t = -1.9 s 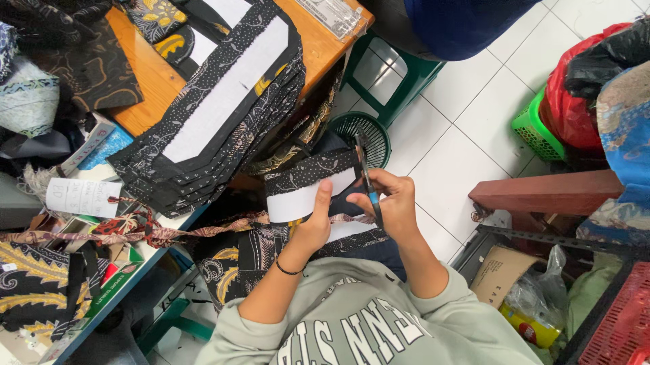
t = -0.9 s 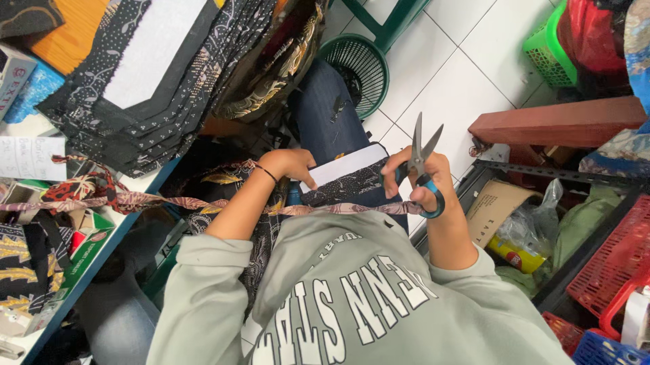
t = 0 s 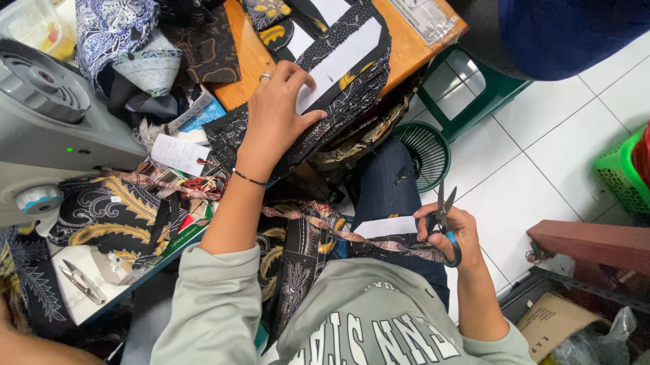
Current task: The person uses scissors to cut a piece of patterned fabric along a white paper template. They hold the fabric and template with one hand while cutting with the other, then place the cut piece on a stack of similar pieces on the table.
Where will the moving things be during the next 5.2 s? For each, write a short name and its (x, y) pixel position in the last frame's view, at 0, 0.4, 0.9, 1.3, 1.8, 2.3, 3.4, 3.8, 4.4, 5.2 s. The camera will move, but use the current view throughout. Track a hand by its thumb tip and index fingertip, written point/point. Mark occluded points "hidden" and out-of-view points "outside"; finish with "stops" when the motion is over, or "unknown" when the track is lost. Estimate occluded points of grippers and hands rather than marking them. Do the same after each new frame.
blue-handled scissors: (443, 223) (430, 220) (420, 223) (448, 193) (418, 178) (455, 201) (564, 202) (509, 196) (415, 213) (418, 212)
black patterned fabric piece with white template: (320, 79) (332, 71) (351, 74) (376, 93) (450, 249) (412, 168) (393, 186) (401, 180) (349, 168) (346, 171)
left hand: (320, 113)/(307, 92) (334, 100)/(323, 94) (347, 91)/(341, 89) (337, 66)/(338, 44) (407, 217)/(408, 216) (380, 157)/(392, 144) (375, 248)/(375, 238) (398, 182)/(411, 184) (357, 167)/(389, 166) (359, 174)/(398, 180)
right hand: (430, 238)/(418, 216) (417, 238)/(408, 216) (410, 237)/(404, 220) (442, 209)/(417, 184) (444, 175)/(391, 182) (415, 208)/(431, 190) (515, 196)/(540, 184) (461, 195)/(483, 178) (395, 228)/(399, 200) (395, 224)/(402, 203)

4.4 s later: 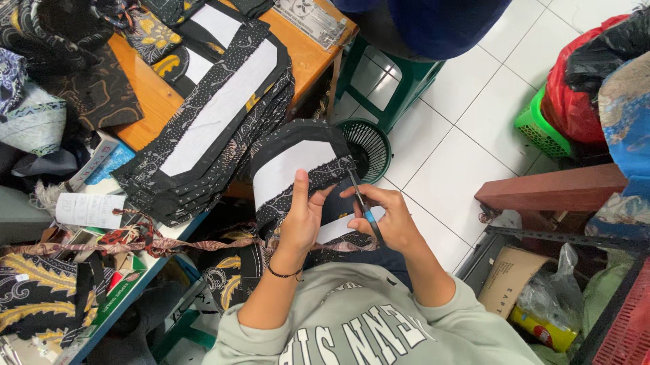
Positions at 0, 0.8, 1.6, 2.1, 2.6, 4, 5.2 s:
blue-handled scissors: (364, 206) (365, 204) (366, 203) (366, 201) (369, 199) (376, 202) (380, 202)
black patterned fabric piece with white template: (287, 177) (288, 181) (292, 187) (293, 189) (297, 190) (297, 175) (299, 178)
left hand: (299, 173)/(331, 165) (303, 179)/(343, 176) (309, 187)/(345, 181) (311, 188)/(347, 181) (316, 191)/(358, 197) (310, 185)/(323, 175) (316, 192)/(327, 188)
right hand: (347, 225)/(346, 197) (346, 221)/(349, 199) (344, 219)/(353, 197) (344, 218)/(353, 195) (346, 214)/(354, 193) (362, 227)/(363, 200) (365, 227)/(368, 201)

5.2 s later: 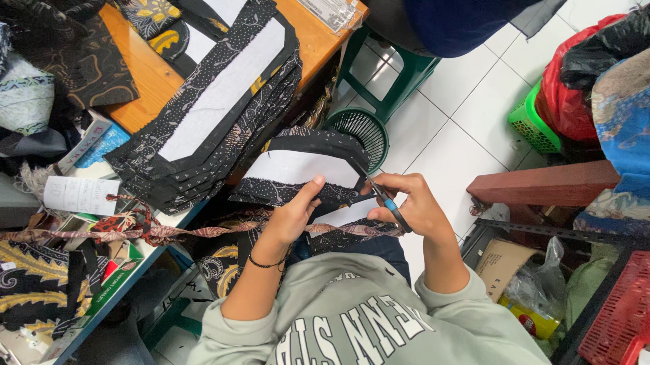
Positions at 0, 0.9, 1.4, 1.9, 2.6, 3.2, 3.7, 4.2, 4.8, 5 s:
blue-handled scissors: (382, 195) (383, 195) (386, 196) (386, 196) (386, 197) (387, 195) (386, 197) (385, 194) (387, 193) (396, 187)
black patterned fabric piece with white template: (297, 168) (299, 173) (298, 173) (297, 174) (299, 174) (301, 174) (304, 167) (303, 168) (306, 170) (310, 170)
left hand: (315, 182)/(325, 179) (320, 183)/(328, 176) (322, 182)/(335, 180) (323, 182)/(335, 179) (324, 183)/(334, 178) (326, 184)/(339, 178) (313, 175)/(315, 164) (315, 177)/(318, 170) (325, 184)/(332, 176) (327, 180)/(332, 168)
right hand: (366, 219)/(368, 193) (371, 221)/(370, 193) (370, 221)/(372, 192) (372, 224)/(372, 194) (370, 224)/(372, 194) (372, 213)/(378, 196) (371, 217)/(378, 194) (368, 214)/(378, 189) (365, 209)/(377, 189) (376, 211)/(383, 184)

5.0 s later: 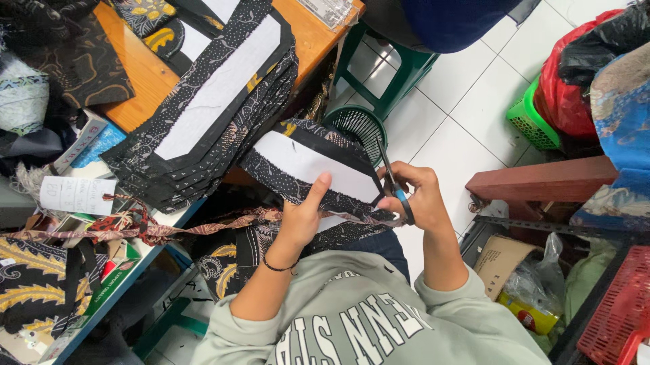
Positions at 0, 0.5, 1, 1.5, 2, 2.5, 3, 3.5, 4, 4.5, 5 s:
blue-handled scissors: (394, 184) (399, 203) (396, 203) (394, 203) (394, 204) (389, 200) (385, 197) (381, 194) (376, 193) (375, 189) (372, 188)
black patterned fabric piece with white template: (308, 167) (316, 159) (313, 161) (311, 162) (318, 165) (314, 159) (302, 150) stops
left hand: (325, 177)/(330, 166) (336, 172)/(340, 158) (332, 175)/(336, 163) (331, 175)/(336, 166) (312, 167)/(312, 146) (318, 169)/(318, 155) (320, 175)/(321, 164) (316, 173)/(318, 158) (312, 172)/(322, 170) (319, 170)/(323, 178) (319, 164)/(322, 155)
right hand: (375, 208)/(382, 181) (389, 231)/(385, 199) (385, 231)/(382, 200) (380, 226)/(380, 198) (377, 222)/(385, 200) (373, 222)/(384, 192) (369, 219)/(382, 190) (364, 212)/(373, 182) (359, 213)/(372, 180) (357, 209)/(373, 177) (355, 207)/(369, 175)

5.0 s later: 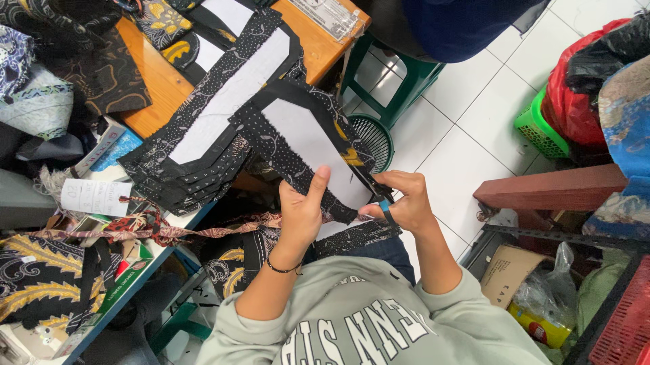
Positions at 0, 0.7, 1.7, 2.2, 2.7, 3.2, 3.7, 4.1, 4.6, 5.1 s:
blue-handled scissors: (378, 195) (374, 193) (371, 190) (370, 190) (370, 189) (369, 189) (369, 188) (368, 185) (376, 182) (376, 186)
black patterned fabric piece with white template: (312, 153) (313, 160) (320, 165) (323, 169) (328, 174) (332, 181) (334, 183) (334, 183) (332, 177) (333, 186)
left hand: (326, 171)/(329, 162) (317, 171)/(316, 153) (322, 171)/(319, 158) (322, 170)/(325, 165) (328, 176)/(333, 174) (330, 177)/(334, 167) (330, 176)/(338, 173) (331, 178)/(338, 181) (321, 159)/(335, 142) (330, 162)/(347, 151)
right hand: (361, 213)/(375, 182) (355, 209)/(368, 180) (353, 205)/(364, 175) (350, 205)/(364, 178) (350, 205)/(367, 183) (349, 206)/(365, 184) (349, 205)/(369, 182) (347, 202)/(372, 185) (356, 198)/(362, 176) (360, 208)/(364, 185)

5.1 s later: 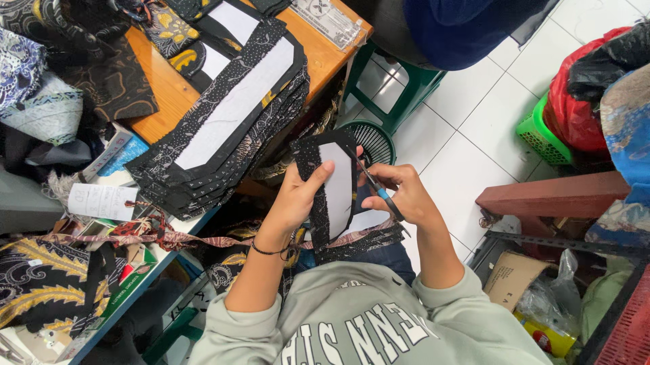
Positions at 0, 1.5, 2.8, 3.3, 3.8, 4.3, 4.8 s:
blue-handled scissors: (377, 187) (374, 187) (412, 167) (365, 206) (361, 200) (363, 200) (367, 198)
black patterned fabric piece with white template: (334, 186) (337, 184) (267, 163) (281, 183) (279, 185) (280, 187) (286, 193)
left hand: (331, 162)/(348, 151) (333, 173)/(341, 180) (348, 200)/(347, 148) (294, 164)/(299, 130) (296, 169)/(301, 135) (299, 171)/(303, 138) (307, 177)/(312, 145)
right hand: (361, 208)/(365, 186) (358, 208)/(367, 185) (379, 181)/(391, 161) (345, 223)/(351, 199) (341, 218)/(345, 196) (342, 217)/(349, 198) (345, 214)/(352, 197)

